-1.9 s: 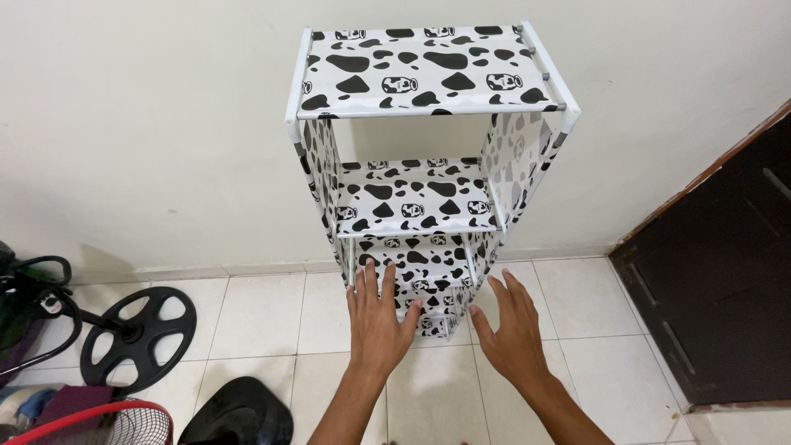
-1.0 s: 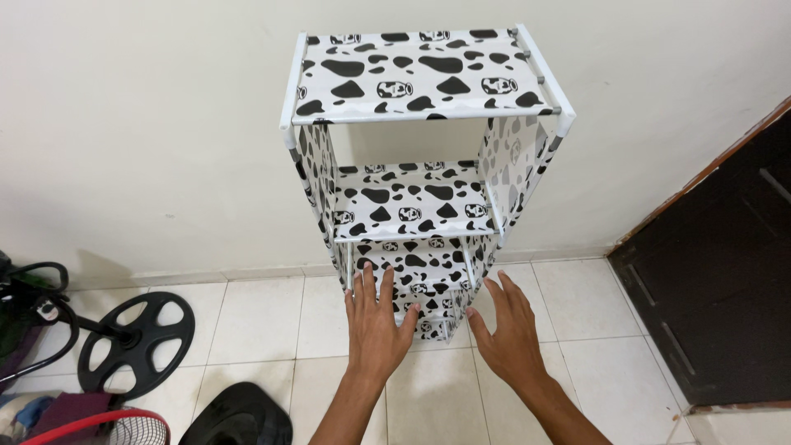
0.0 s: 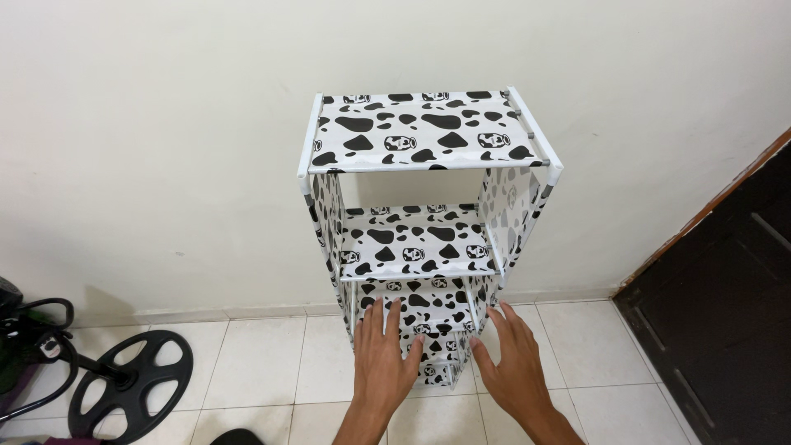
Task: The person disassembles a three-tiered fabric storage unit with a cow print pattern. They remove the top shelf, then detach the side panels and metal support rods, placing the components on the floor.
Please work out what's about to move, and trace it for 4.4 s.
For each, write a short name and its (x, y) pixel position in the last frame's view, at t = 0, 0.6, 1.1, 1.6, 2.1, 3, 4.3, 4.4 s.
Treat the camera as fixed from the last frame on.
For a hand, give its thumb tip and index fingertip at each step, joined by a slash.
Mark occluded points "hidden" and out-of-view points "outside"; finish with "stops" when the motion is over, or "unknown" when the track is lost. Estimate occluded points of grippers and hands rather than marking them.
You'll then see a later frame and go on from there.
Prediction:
left hand: (418, 338)/(392, 303) (420, 333)/(396, 295) (417, 331)/(397, 291) (424, 363)/(399, 322) (437, 423)/(409, 378) (424, 427)/(399, 384) (417, 226)/(390, 187) (416, 210)/(392, 169)
right hand: (475, 342)/(492, 311) (465, 339)/(483, 307) (459, 346)/(479, 316) (479, 388)/(497, 352) (503, 443)/(519, 399) outside/(518, 405) (467, 231)/(484, 198) (467, 214)/(484, 180)

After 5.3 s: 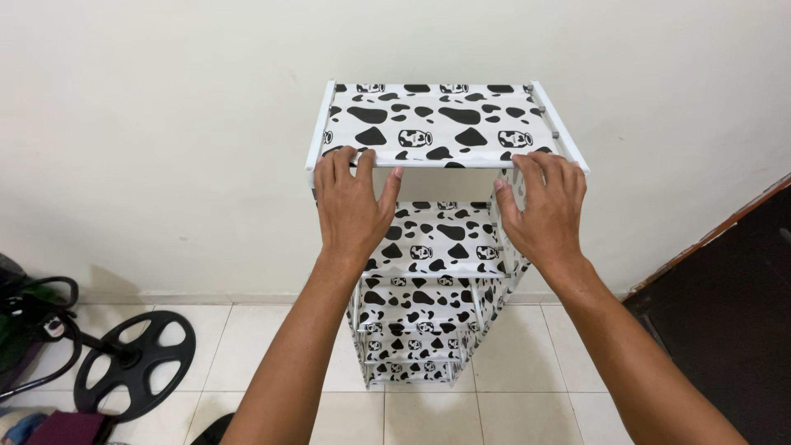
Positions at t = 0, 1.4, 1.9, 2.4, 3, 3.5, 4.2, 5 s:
cow-print fabric shelf panel: (442, 124) (443, 117) (443, 120) (443, 121) (443, 122) (437, 116) (423, 115) (407, 125)
left hand: (398, 171)/(371, 157) (383, 153)/(353, 141) (381, 157)/(353, 147) (382, 156)/(350, 143) (381, 157)/(350, 145) (363, 161)/(301, 139) (344, 198)/(295, 182) (560, 167)/(546, 165)
right hand: (499, 186)/(517, 162) (530, 162)/(550, 146) (528, 162)/(550, 146) (527, 162)/(549, 147) (529, 164)/(548, 149) (537, 168)/(578, 139) (527, 197)/(535, 195) (544, 181)/(531, 174)

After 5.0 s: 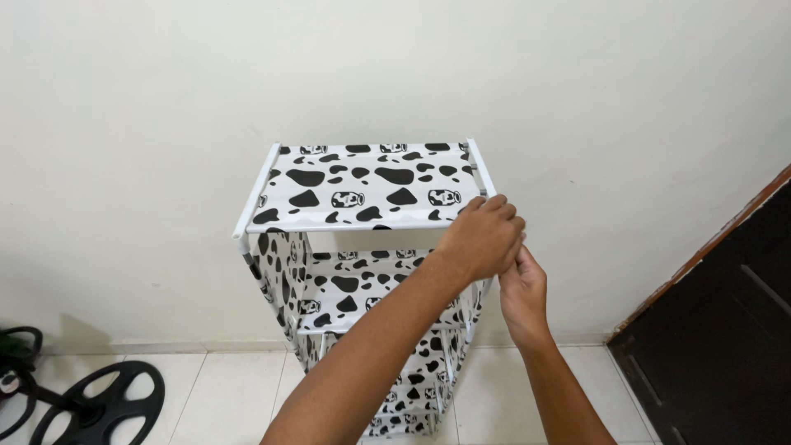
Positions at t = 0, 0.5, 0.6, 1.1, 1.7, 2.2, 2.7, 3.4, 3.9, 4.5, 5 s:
cow-print fabric shelf panel: (372, 185) (376, 174) (376, 175) (373, 177) (359, 184) (369, 198) (367, 209) (349, 208) (359, 206) (397, 197) (408, 192)
left hand: (520, 235)/(507, 232) (521, 227)/(511, 220) (520, 228)/(507, 222) (518, 229)/(508, 222) (497, 154)/(485, 153) (482, 167)/(472, 150) (477, 165)/(470, 155) (459, 155)/(451, 150) (320, 185)/(307, 177) (282, 157)/(287, 161) (300, 167)/(308, 160)
right hand: (505, 249)/(493, 241) (502, 242)/(487, 243) (501, 241)/(486, 248) (501, 243)/(494, 251) (495, 186)/(485, 183) (469, 159)/(463, 159) (462, 152)/(454, 151) (463, 144)/(455, 137) (429, 185)/(442, 181) (308, 154)/(318, 142) (290, 156)/(302, 153)

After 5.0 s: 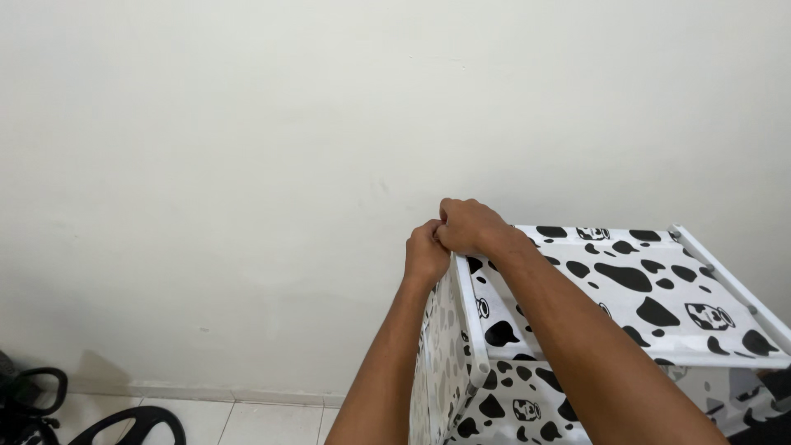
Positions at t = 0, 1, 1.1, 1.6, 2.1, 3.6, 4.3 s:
cow-print fabric shelf panel: (606, 290) (604, 302) (606, 302) (586, 294) (589, 294) (634, 300) (779, 126)
left hand: (440, 239)/(447, 230) (436, 248)/(441, 239) (442, 251)/(431, 235) (436, 353)/(452, 345) (448, 359)/(451, 349) (494, 370)/(479, 309) (588, 283)/(534, 239)
right hand: (443, 230)/(448, 225) (432, 240)/(453, 245) (431, 238)/(450, 237) (444, 355)/(441, 354) (452, 370)/(435, 347) (549, 292)/(547, 282) outside

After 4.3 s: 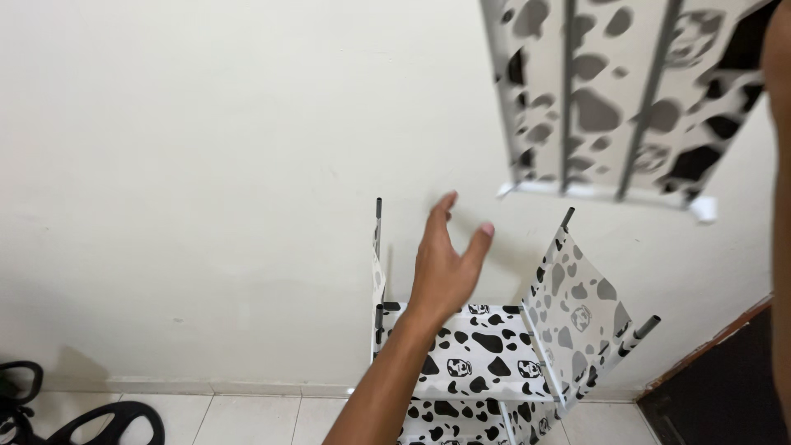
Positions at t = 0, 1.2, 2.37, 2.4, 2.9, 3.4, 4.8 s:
cow-print fabric shelf panel: (618, 93) (464, 364) outside outside outside outside outside
left hand: (486, 226)/(449, 196) (399, 384)/(409, 403) outside outside outside outside outside
right hand: (741, 18)/(730, 19) (523, 340)/(516, 326) outside outside outside outside unknown

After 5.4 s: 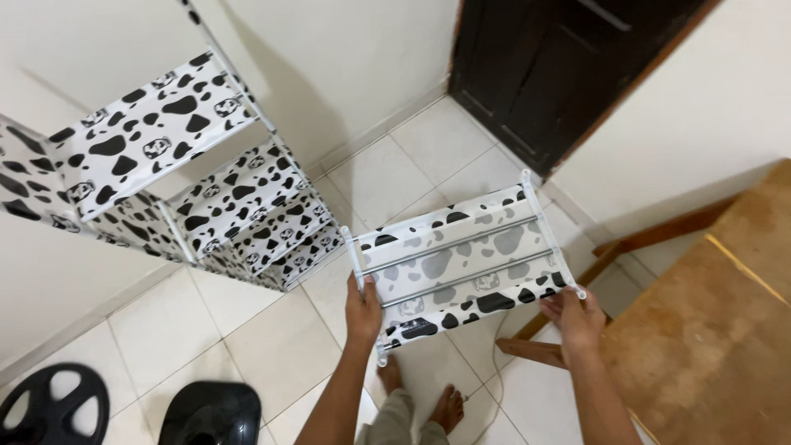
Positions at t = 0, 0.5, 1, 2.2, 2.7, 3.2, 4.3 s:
cow-print fabric shelf panel: (457, 267) (413, 244) (398, 257) (378, 239) stops
left hand: (368, 277)/(361, 266) (350, 268)/(339, 259) (355, 287)/(352, 290) (362, 274)/(353, 276) (323, 209)/(322, 208) (237, 152)/(220, 137) (258, 152)/(252, 143)
right hand: (570, 289)/(563, 286) (499, 248)/(503, 246) (466, 262)/(470, 259) (421, 268)/(429, 262) (347, 192)/(349, 189) (238, 117)/(241, 111) (253, 139)/(272, 143)

